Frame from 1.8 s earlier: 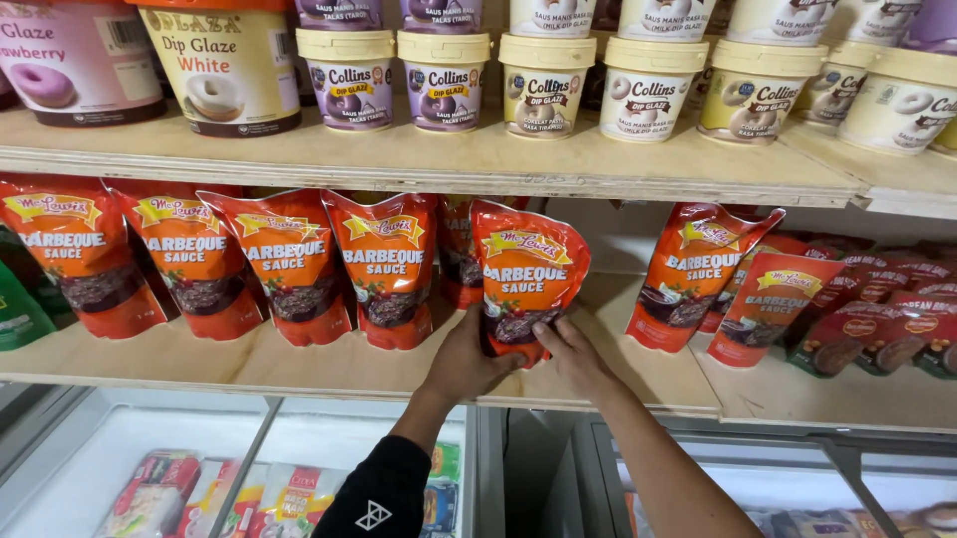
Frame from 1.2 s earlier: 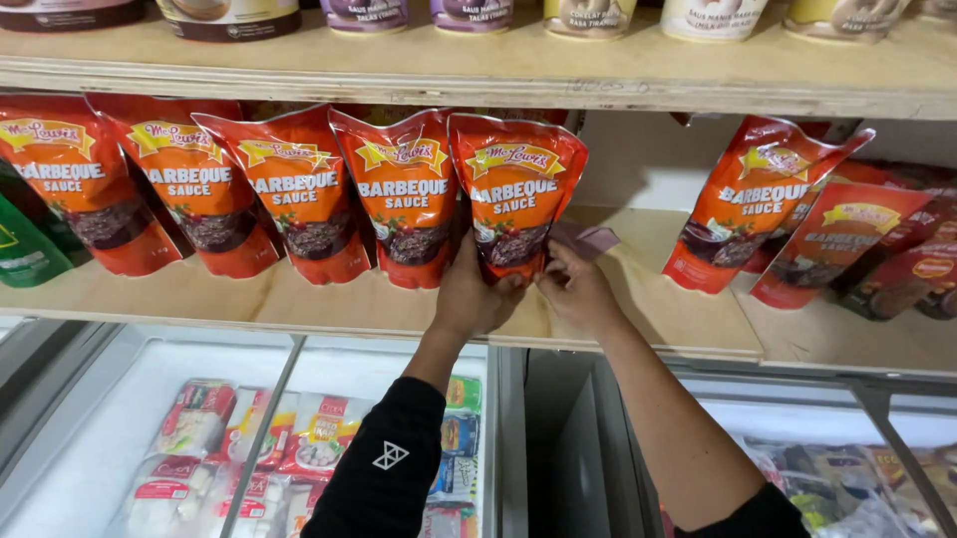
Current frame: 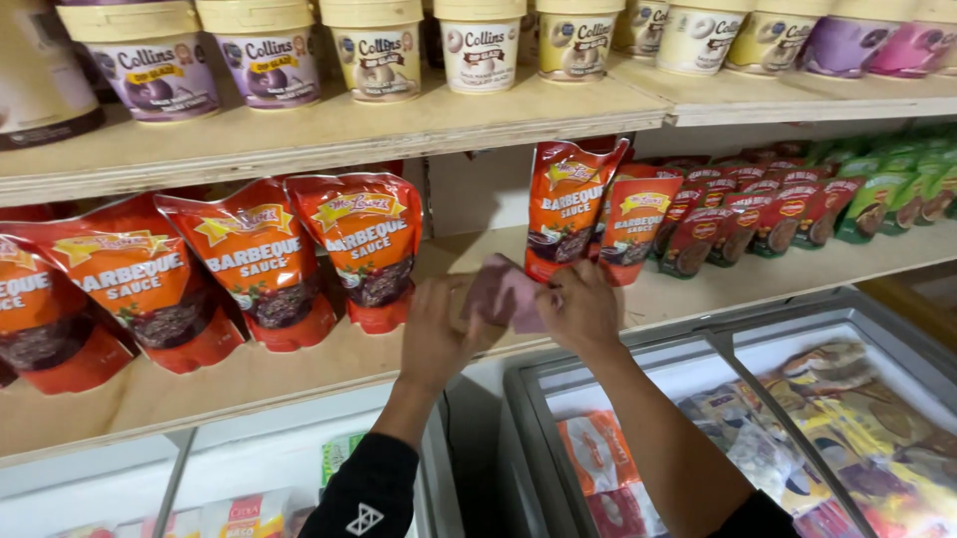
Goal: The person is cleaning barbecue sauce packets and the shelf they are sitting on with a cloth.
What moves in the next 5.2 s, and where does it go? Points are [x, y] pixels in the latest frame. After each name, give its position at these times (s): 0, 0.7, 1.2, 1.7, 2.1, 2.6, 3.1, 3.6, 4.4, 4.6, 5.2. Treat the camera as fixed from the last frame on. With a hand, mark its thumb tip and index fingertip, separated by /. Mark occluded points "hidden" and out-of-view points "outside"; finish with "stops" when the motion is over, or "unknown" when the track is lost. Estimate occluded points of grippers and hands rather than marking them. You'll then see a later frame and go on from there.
large orange barbecue sauce pouch: [568, 209] [537, 230] [464, 229] [500, 236] [507, 242] [518, 238] [511, 240] [506, 230] [487, 246] [495, 224] [506, 236]
pink cleaning cloth: [508, 296] [587, 270] [497, 248] [546, 214] [543, 211] [569, 200] hidden hidden [557, 188] [497, 197] [502, 303]
left hand: [468, 304]/[451, 276] [550, 291]/[532, 252] [524, 296]/[504, 258] [509, 241]/[483, 210] [492, 191]/[506, 211] [484, 186]/[488, 205] [469, 185]/[482, 189] [467, 200]/[452, 177] [513, 273]/[478, 249] [512, 267]/[478, 237] [505, 292]/[493, 255]
right hand: [539, 297]/[553, 290] [596, 268]/[599, 257] [504, 253]/[501, 216] [553, 231]/[558, 198] [528, 234]/[525, 213] [562, 197]/[567, 179] [530, 236]/[530, 229] [509, 279]/[502, 282] [550, 239]/[575, 198] [508, 256]/[498, 221] [497, 334]/[490, 312]

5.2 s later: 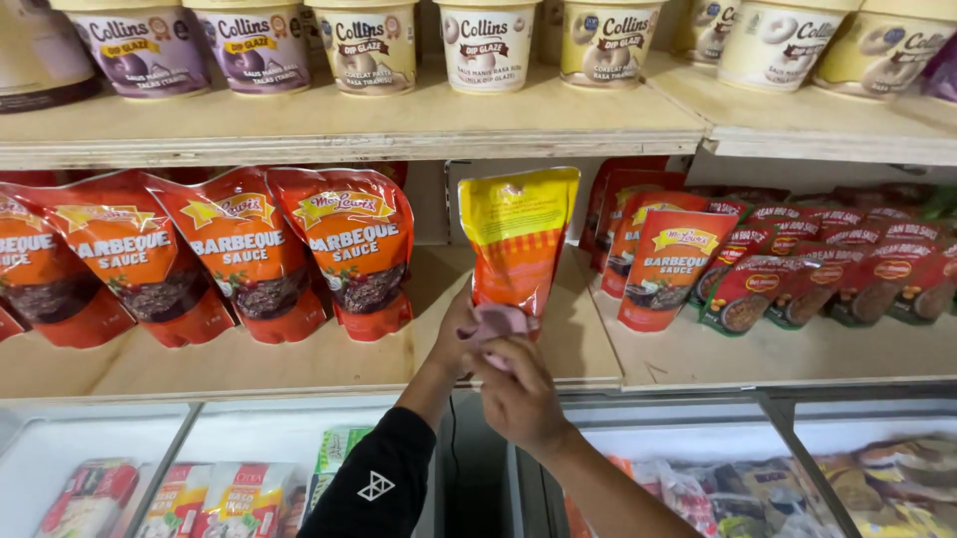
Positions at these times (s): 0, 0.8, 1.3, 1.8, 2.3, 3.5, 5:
large orange barbecue sauce pouch: [516, 248] [507, 249] [497, 253] [498, 298] [493, 256] [491, 247] [507, 254]
pink cleaning cloth: [498, 327] [592, 215] [591, 238] [511, 209] [504, 249] [518, 263] [557, 295]
left hand: [509, 312]/[505, 266] [528, 320]/[511, 271] [523, 316]/[504, 266] [524, 316]/[513, 280] [518, 319]/[505, 270] [443, 275]/[481, 260] [519, 325]/[474, 273]
right hand: [491, 361]/[479, 336] [551, 214]/[571, 210] [531, 260]/[548, 268] [482, 251]/[508, 264] [502, 266]/[511, 253] [521, 314]/[519, 287] [540, 300]/[544, 285]

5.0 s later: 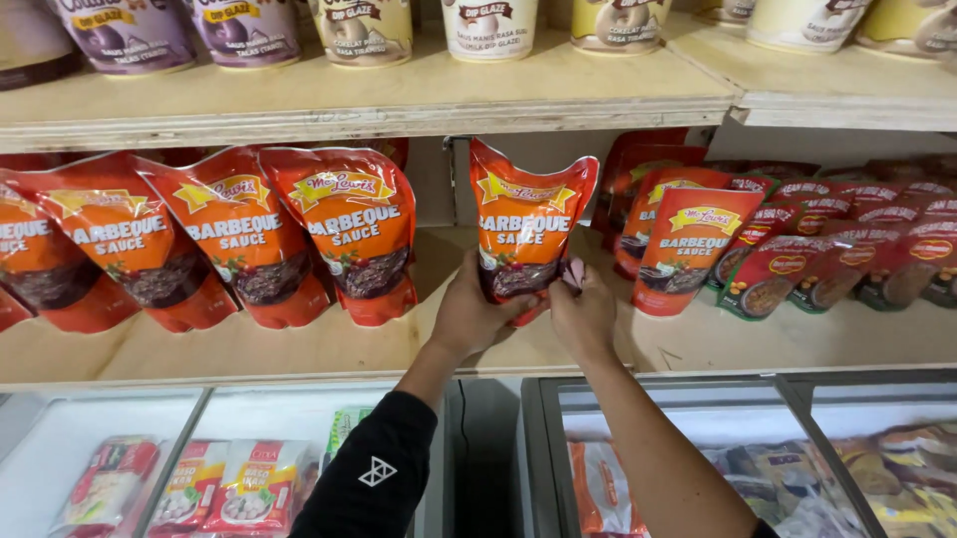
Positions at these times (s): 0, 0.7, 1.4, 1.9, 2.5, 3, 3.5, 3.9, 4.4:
large orange barbecue sauce pouch: [525, 227] [476, 174] [472, 186] [477, 193] [470, 185] stops
pink cleaning cloth: [574, 273] [494, 294] [488, 288] [501, 291] [571, 246] [492, 297] [428, 378] [445, 284] [491, 276]
left hand: [534, 302]/[490, 246] [492, 238]/[457, 227] [487, 239]/[448, 233] [491, 241]/[454, 238] [462, 304]/[471, 288] [442, 306]/[443, 304] [416, 299]/[417, 288] [430, 300]/[433, 295] [407, 282]/[423, 284]
right hand: [556, 278]/[561, 262] [502, 316]/[511, 304] [501, 332]/[500, 307] [506, 327]/[505, 305] [523, 275]/[551, 236] [497, 282]/[506, 249] [471, 346]/[473, 349] [474, 311]/[472, 301] [491, 319]/[486, 306]

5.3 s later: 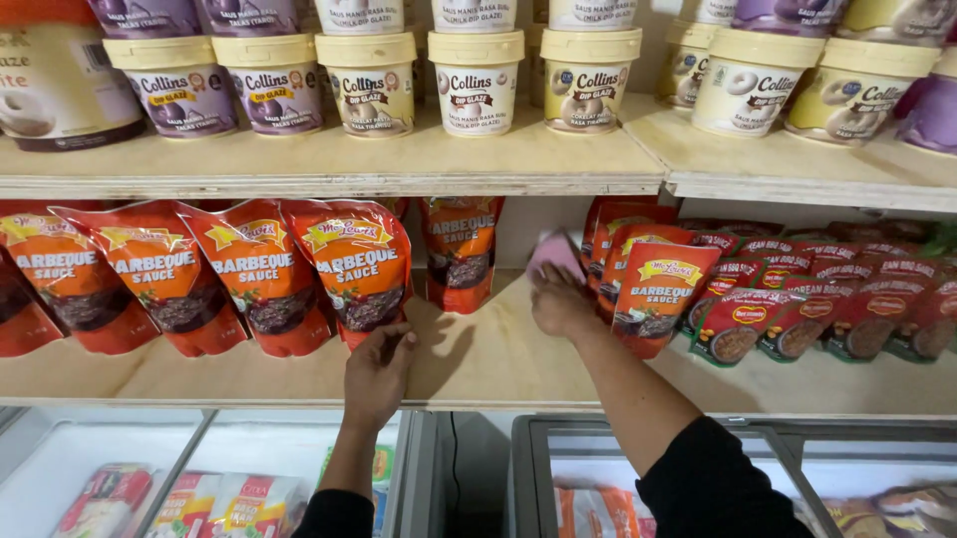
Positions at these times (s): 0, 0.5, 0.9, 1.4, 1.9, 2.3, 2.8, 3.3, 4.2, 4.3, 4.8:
large orange barbecue sauce pouch: [461, 245] [461, 245] [461, 245] [461, 245] [461, 245] [458, 229] [453, 260] [455, 273] stops
small orange barbecue sauce pouch: [658, 299] [658, 299] [658, 299] [658, 299] [658, 299] [658, 299] [658, 299] [658, 299] [633, 308] [614, 295] [547, 291]
pink cleaning cloth: [555, 257] [566, 434] [682, 415] [610, 420] [575, 390] [533, 360] [533, 360] [561, 402] [755, 363] [701, 355] [667, 263]
left hand: [409, 334]/[409, 329] [425, 332]/[427, 322] [583, 376]/[587, 357] [537, 339]/[511, 310] [503, 327]/[498, 306] [494, 285]/[433, 276] [481, 324]/[411, 302] [522, 350]/[462, 323] [630, 345]/[629, 334] [611, 331]/[615, 320] [555, 315]/[558, 305]
right hand: [536, 286]/[534, 257] [575, 425]/[546, 409] [655, 406]/[635, 367] [621, 382]/[621, 366] [608, 374]/[607, 371] [611, 375]/[610, 367] [610, 379]/[610, 369] [600, 384]/[606, 361] [690, 366]/[702, 356] [644, 365]/[662, 343] [622, 281]/[615, 235]

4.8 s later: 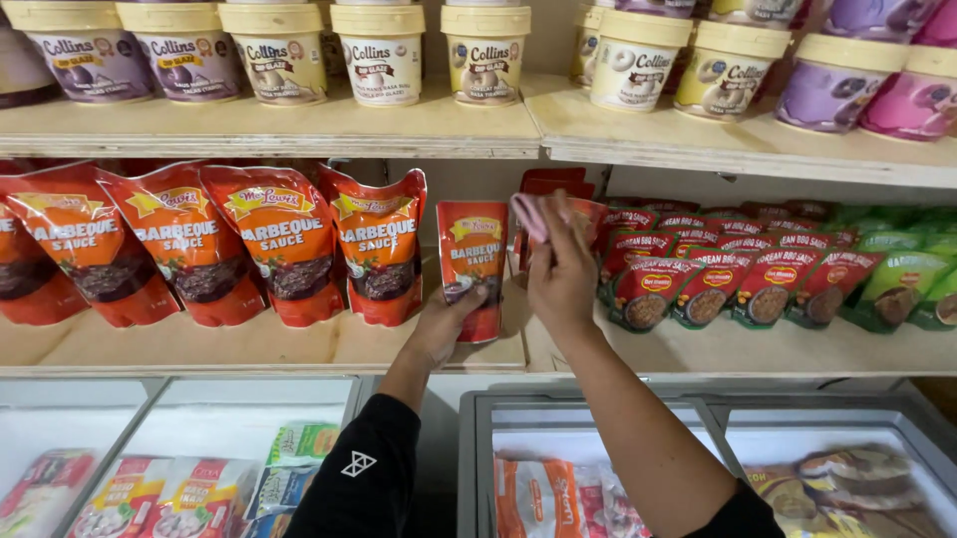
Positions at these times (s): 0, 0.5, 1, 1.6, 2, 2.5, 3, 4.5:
small orange barbecue sauce pouch: [473, 266] [477, 283] [484, 288] [478, 298] [478, 299] [487, 302] [488, 296] [497, 284]
pink cleaning cloth: [529, 218] [458, 289] [479, 242] [508, 340] [485, 318] [430, 256] [493, 260] [510, 191]
left hand: [482, 290]/[488, 282] [429, 269]/[479, 267] [431, 274]/[493, 282] [457, 287]/[490, 294] [445, 286]/[481, 290] [436, 288]/[484, 286] [466, 289]/[506, 292] [507, 338]/[504, 306]
right hand: [535, 254]/[522, 208] [469, 326]/[455, 289] [513, 252]/[509, 225] [527, 347]/[520, 334] [493, 355]/[482, 329] [465, 307]/[453, 272] [517, 288]/[520, 279] [533, 224]/[533, 211]

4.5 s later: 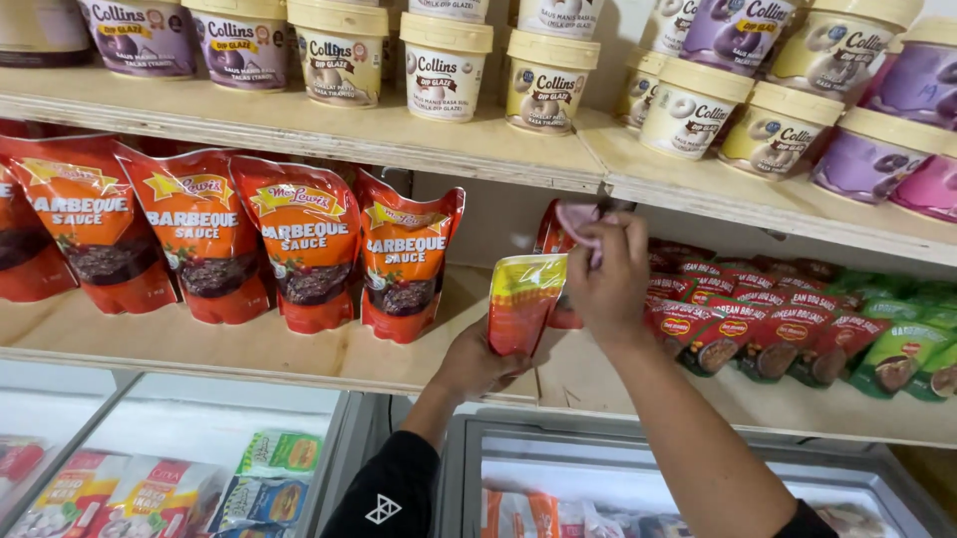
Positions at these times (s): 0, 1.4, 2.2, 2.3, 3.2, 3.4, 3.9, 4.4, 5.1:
small orange barbecue sauce pouch: [520, 309] [490, 300] [498, 294] stops
small orange barbecue sauce pouch: [611, 277] [611, 277] [611, 277] [621, 272] [678, 295] [676, 314] [680, 330] [667, 322] [649, 319]
pink cleaning cloth: [582, 227] [524, 348] [552, 337] [555, 342] [589, 373] [603, 367] [650, 268] [605, 324] [567, 315]
left hand: [527, 365]/[525, 332] [482, 365]/[457, 305] [479, 333]/[445, 318] [478, 338]/[454, 337] [585, 368]/[557, 300] [593, 373]/[573, 319] [589, 381]/[587, 337] [581, 370]/[580, 329] [566, 368]/[575, 334]
right hand: [573, 257]/[576, 244] [508, 350]/[504, 343] [553, 318]/[558, 328] [571, 315]/[588, 319] [601, 343]/[590, 344] [621, 338]/[623, 329] [663, 272]/[668, 256] [589, 343]/[597, 327] [569, 361]/[561, 334]

